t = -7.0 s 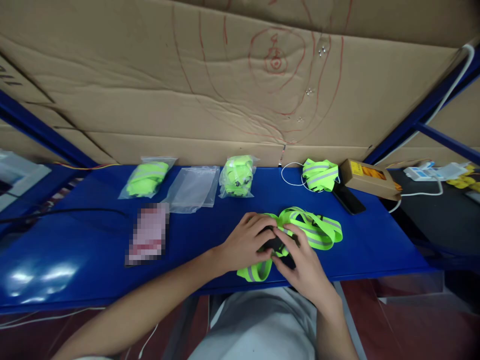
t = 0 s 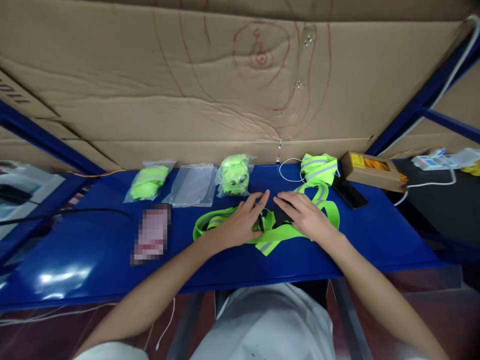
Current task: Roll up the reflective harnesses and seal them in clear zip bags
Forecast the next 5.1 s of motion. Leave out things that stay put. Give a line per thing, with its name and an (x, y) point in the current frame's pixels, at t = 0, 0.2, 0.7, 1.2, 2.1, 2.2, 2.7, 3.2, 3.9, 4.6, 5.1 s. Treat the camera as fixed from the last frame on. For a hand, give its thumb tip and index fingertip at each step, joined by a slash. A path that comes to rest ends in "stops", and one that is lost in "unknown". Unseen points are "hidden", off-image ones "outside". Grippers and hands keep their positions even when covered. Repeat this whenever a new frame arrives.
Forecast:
neon reflective harness: (274, 222) (272, 224) (270, 222) (268, 225) (282, 197) (281, 199) (295, 230) (269, 225) (261, 231) (265, 227) (257, 234)
left hand: (260, 227)/(273, 191) (262, 233)/(271, 205) (257, 231)/(266, 205) (256, 224)/(266, 201) (283, 215)/(277, 163) (277, 211)/(284, 177) (273, 218)/(283, 194) (269, 219)/(270, 203) (264, 198)/(264, 209) (273, 215)/(272, 203) (271, 210)/(269, 202)
right hand: (293, 210)/(272, 199) (286, 215)/(267, 204) (278, 217)/(265, 209) (274, 220)/(261, 212) (285, 164)/(286, 134) (290, 163)/(278, 132) (310, 171)/(294, 150) (282, 204)/(267, 169) (285, 208)/(263, 188) (272, 196)/(268, 188) (259, 226)/(253, 187)

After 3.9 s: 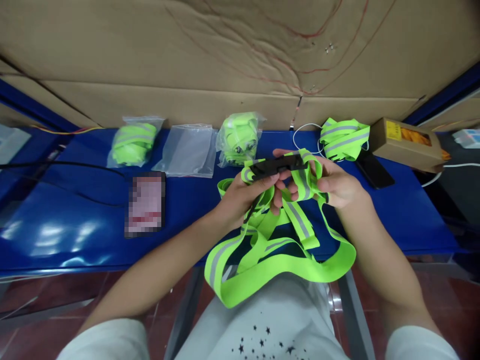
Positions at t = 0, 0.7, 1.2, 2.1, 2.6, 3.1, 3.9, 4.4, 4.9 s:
neon reflective harness: (279, 215) (280, 208) (271, 216) (282, 226) (281, 226) (284, 216) (277, 217) (281, 206) (277, 196)
left hand: (288, 172)/(283, 187) (293, 194)/(288, 178) (288, 188)/(284, 177) unknown
right hand: (319, 188)/(282, 159) (296, 169)/(287, 159) (276, 209)/(269, 156) (297, 203)/(279, 199) (286, 193)/(278, 158) (286, 179)/(286, 161) (285, 192)/(273, 178) (289, 177)/(283, 162) (293, 180)/(275, 173)

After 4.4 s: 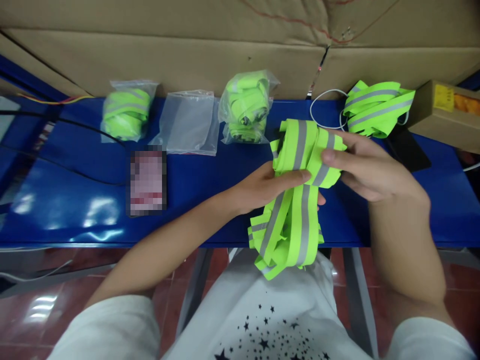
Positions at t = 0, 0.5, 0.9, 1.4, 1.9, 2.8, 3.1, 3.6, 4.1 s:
neon reflective harness: (295, 190) (292, 178) (281, 169) (269, 147) (267, 145) (284, 175) (295, 178) (296, 187) (291, 178)
left hand: (319, 172)/(321, 179) (284, 156)/(293, 157) (280, 146)/(290, 149) (266, 125)/(282, 128) (263, 121)/(277, 124) (300, 169)/(292, 127) (302, 168)/(308, 168) (285, 153)/(305, 156) (270, 129)/(300, 148)
right hand: (309, 154)/(301, 135) (315, 158)/(293, 147) (304, 161)/(309, 100) (287, 160)/(272, 154) (283, 161)/(274, 152) (289, 159)/(290, 141) (298, 148)/(302, 130) (310, 158)/(298, 142) (295, 172)/(287, 135)

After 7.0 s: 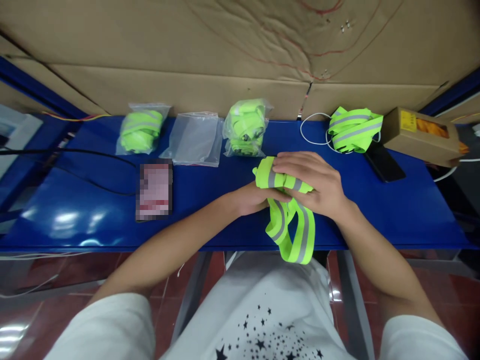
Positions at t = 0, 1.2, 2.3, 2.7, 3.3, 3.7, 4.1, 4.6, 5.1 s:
neon reflective harness: (285, 195) (284, 166) (285, 160) (282, 159) (280, 161) (294, 151) (318, 134) (317, 135) (316, 137)
empty clear zip bag: (195, 139) (195, 139) (195, 139) (195, 139) (195, 139) (195, 139) (208, 152) (207, 160) (227, 186)
bagged neon harness: (247, 122) (247, 122) (247, 122) (262, 116) (307, 134) stops
left hand: (295, 203)/(297, 189) (295, 183)/(290, 141) (291, 174)/(274, 120) (290, 161)/(280, 145) (285, 159)/(278, 147) (262, 143)/(272, 117) (224, 151)/(218, 139) (223, 156)/(210, 133) unknown
right hand: (284, 185)/(270, 171) (279, 191)/(280, 185) (286, 171)/(281, 150) (283, 167)/(270, 156) (287, 158)/(281, 152) (302, 147)/(298, 138) (330, 128)/(324, 125) stops

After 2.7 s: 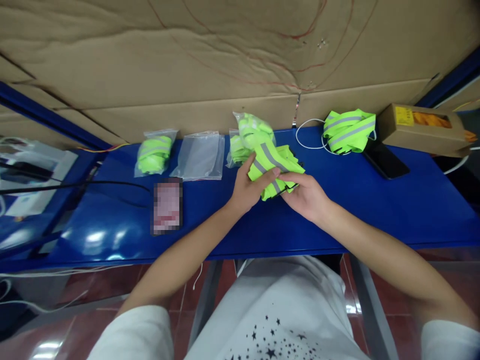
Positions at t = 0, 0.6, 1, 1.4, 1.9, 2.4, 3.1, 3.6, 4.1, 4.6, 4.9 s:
neon reflective harness: (276, 168) (275, 170) (286, 160) (309, 141) (307, 142) (306, 145) (326, 228) (326, 225) (339, 230) (360, 310) (380, 280)
empty clear zip bag: (201, 156) (201, 156) (201, 156) (211, 167) (211, 176) (230, 197) (271, 246) (276, 250) (274, 242) (294, 246) (294, 239)
bagged neon harness: (255, 131) (299, 142) stops
left hand: (282, 169)/(274, 156) (279, 168)/(273, 157) (254, 157)/(263, 132) (226, 165)/(220, 155) (225, 169)/(213, 150) unknown
right hand: (277, 176)/(264, 166) (279, 167)/(276, 162) (291, 156)/(290, 147) (318, 135)/(313, 132) (313, 136)/(311, 134) (313, 137)/(310, 133) (328, 229)/(331, 212) (329, 221)/(329, 208) (345, 222)/(332, 214) (367, 300)/(330, 273) (381, 261)/(342, 239)

